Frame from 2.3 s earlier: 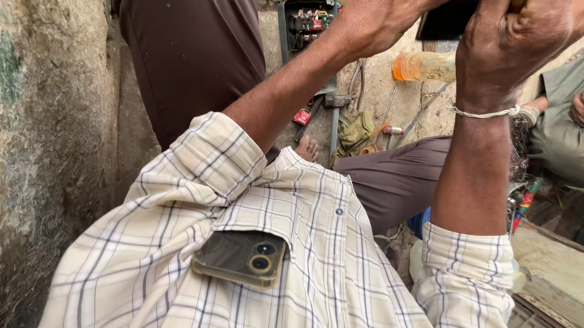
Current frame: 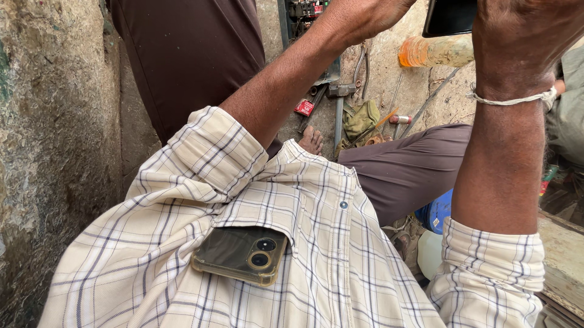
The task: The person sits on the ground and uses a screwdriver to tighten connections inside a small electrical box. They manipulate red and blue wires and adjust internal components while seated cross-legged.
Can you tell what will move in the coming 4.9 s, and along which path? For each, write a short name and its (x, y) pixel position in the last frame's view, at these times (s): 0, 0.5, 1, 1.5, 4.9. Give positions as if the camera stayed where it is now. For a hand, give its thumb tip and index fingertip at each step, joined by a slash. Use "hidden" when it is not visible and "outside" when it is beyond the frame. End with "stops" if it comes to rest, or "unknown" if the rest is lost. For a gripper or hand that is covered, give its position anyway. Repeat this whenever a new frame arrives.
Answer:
grey-blue metal box cover: hidden hidden (410, 47) (348, 70) (327, 85)

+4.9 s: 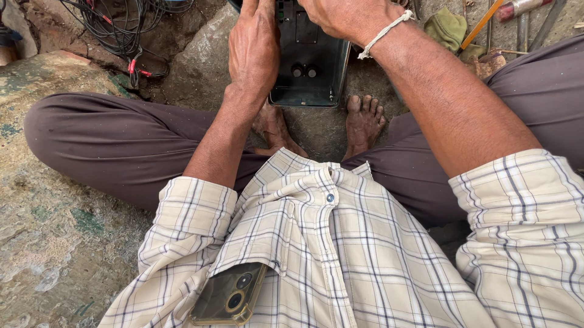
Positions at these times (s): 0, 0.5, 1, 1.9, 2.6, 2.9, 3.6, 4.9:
grey-blue metal box cover: (308, 50) (306, 52) (304, 50) (301, 51) (297, 52) (296, 54) stops
yellow-handled screwdriver: hidden hidden hidden (299, 4) (300, 4) (298, 5) (297, 9) (295, 18)
red wire: hidden (220, 3) (228, 5) (242, 7) (247, 15) (242, 12) hidden (258, 9)
left hand: (268, 19)/outside (262, 25)/outside (267, 23)/outside (261, 19)/outside (265, 17)/outside (266, 18)/(262, 7) (266, 22)/(265, 17) (273, 30)/outside

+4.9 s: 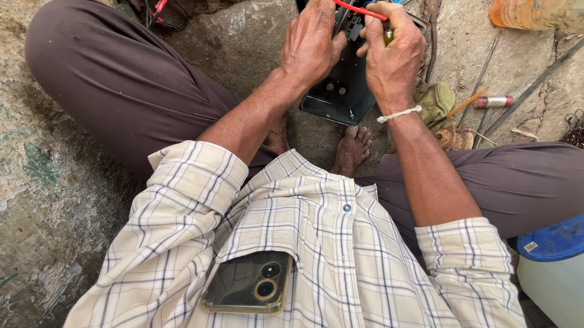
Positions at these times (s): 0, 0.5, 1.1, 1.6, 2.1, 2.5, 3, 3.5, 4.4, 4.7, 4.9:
grey-blue metal box cover: (349, 64) (358, 77) (362, 56) (379, 58) (375, 46) stops
yellow-handled screwdriver: (389, 36) (378, 58) (397, 39) (386, 37) (415, 31) (407, 33) (405, 29) (403, 32) (386, 66) (361, 79) (360, 74)
red wire: (360, 10) (322, 25) (362, 1) outside outside outside (369, 5) (370, 11) (344, 30) (348, 35) (350, 37)
blue wire: hidden (305, 3) (339, 5) outside outside outside outside outside (280, 6) (277, 14) (278, 18)
left hand: (339, 34)/outside (328, 47)/outside (334, 42)/outside (337, 28)/(322, 11) (369, 2)/outside (371, 4)/outside (359, 2)/outside (364, 12)/(366, 2) (335, 21)/(336, 18) (340, 24)/(341, 25) (343, 28)/(344, 26)
right hand: (370, 14)/(369, 8) (357, 40)/(363, 35) (371, 19)/(375, 13) (369, 18)/(371, 12) (396, 6)/outside (383, 11)/(389, 5) (376, 9)/(374, 10) (373, 15)/(374, 18) (359, 71)/(382, 60) (356, 82)/(368, 68) (359, 81)/(363, 67)

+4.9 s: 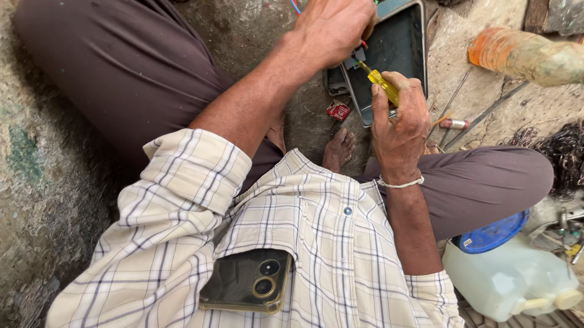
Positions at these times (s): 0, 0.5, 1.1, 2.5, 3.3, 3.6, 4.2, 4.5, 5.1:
grey-blue metal box cover: (392, 55) (392, 55) (392, 55) (392, 55) (392, 55) (392, 55) (378, 71) (372, 75) (389, 74)
yellow-handled screwdriver: (380, 81) (374, 76) (374, 75) (371, 72) (379, 75) (434, 92) (433, 89) stops
red wire: (363, 44) (370, 44) (374, 43) (375, 42) (373, 44) (372, 44) (363, 47) (295, 11) (295, 10)
left hand: (359, 33)/(360, 32) (360, 38)/(361, 34) (362, 32)/(361, 33) (362, 33)/(363, 31) (364, 37)/(365, 33) (363, 37)/(363, 35) (356, 38)/(359, 36) (344, 36)/(347, 32) (362, 39)/(370, 32)
right hand: (376, 87)/(384, 75) (372, 78)/(379, 70) (371, 79)/(378, 71) (368, 79)/(377, 60) (374, 77)/(383, 70) (482, 44)/(469, 76) (404, 67)/(411, 65) (395, 75)/(407, 61) (412, 72)/(430, 56)

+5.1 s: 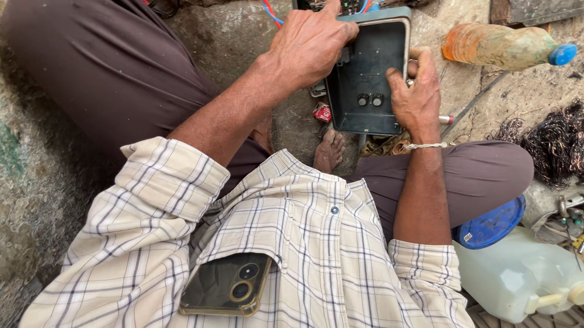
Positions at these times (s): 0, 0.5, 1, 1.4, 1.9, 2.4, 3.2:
grey-blue metal box cover: (368, 73) (382, 70) (419, 50) (547, 24) outside outside outside
yellow-handled screwdriver: (412, 83) hidden hidden hidden hidden outside hidden
red wire: (272, 16) (280, 11) (370, 28) (445, 41) outside stops
blue wire: (271, 11) outside outside outside hidden hidden hidden
left hand: (339, 41)/(346, 34) (342, 45)/(354, 40) (362, 37)/(376, 10) (435, 47)/(432, 23) outside outside outside
right hand: (391, 72)/(407, 55) (392, 72)/(411, 57) (438, 58)/(464, 46) (555, 58)/outside outside outside outside

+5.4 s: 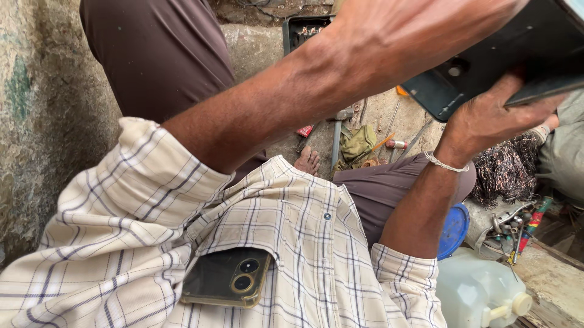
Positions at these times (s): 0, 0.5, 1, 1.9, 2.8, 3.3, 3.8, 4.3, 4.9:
grey-blue metal box cover: (497, 55) hidden hidden outside outside outside outside outside outside

